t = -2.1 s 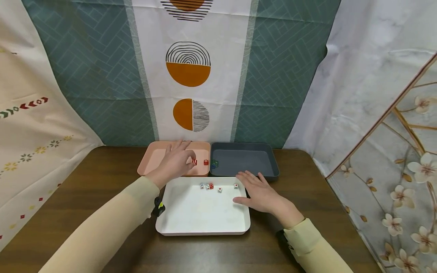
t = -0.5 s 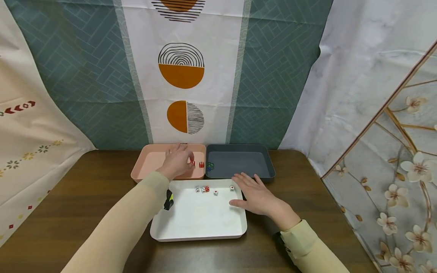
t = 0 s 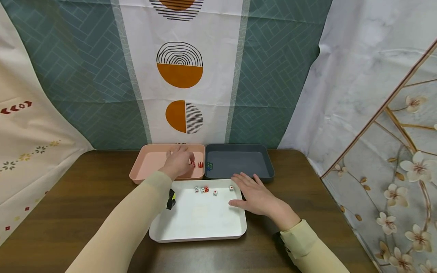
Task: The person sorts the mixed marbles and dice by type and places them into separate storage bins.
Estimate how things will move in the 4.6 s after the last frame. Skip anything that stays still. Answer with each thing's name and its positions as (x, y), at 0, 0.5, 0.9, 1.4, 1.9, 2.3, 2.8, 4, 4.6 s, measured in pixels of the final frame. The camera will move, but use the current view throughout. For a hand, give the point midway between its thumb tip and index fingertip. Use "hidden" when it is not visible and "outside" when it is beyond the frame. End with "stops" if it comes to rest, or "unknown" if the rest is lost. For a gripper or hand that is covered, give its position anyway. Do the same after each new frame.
left hand: (191, 165) (192, 166) (191, 164) (190, 162) (191, 165) (194, 169) (197, 178) (196, 192) (194, 196)

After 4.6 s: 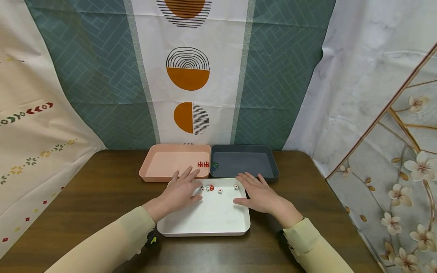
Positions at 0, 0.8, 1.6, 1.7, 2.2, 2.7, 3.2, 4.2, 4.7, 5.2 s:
white die: (202, 188) (202, 191) (201, 192) (201, 192) (197, 187) (194, 179) (191, 172) (190, 163) stops
left hand: (199, 194) (198, 197) (197, 197) (196, 196) (194, 192) (192, 184) (188, 176) (188, 165) stops

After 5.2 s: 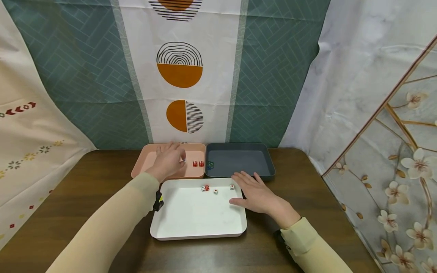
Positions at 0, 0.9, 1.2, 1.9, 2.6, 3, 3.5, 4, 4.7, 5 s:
left hand: (181, 163) (186, 165) (187, 165) (186, 164) (186, 161) (184, 163) (190, 170) (195, 177) (201, 188) (201, 190)

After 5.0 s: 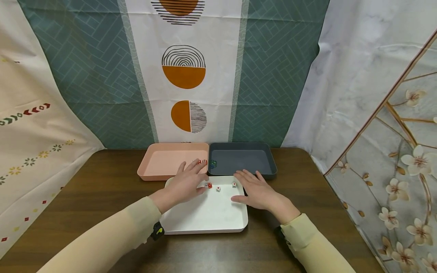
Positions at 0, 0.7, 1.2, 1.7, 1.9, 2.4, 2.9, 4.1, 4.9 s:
white die: (206, 185) (206, 186) (205, 189) (205, 190) (205, 190) (206, 190) (201, 187) (187, 172) (183, 162)
left hand: (204, 187) (204, 189) (203, 192) (203, 194) (202, 195) (202, 195) (198, 191) (184, 175) (181, 165)

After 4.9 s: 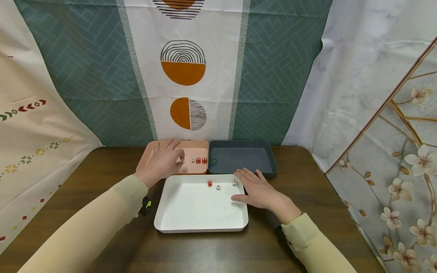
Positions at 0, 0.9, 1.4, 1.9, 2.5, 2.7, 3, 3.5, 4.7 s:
left hand: (180, 163) (181, 159) (181, 160) (183, 160) (183, 161) (183, 162) (183, 162) (185, 158) (196, 162)

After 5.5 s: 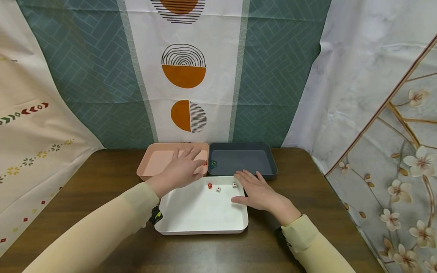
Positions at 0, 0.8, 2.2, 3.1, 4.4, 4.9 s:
left hand: (201, 170) (206, 182) (206, 189) (204, 192) stops

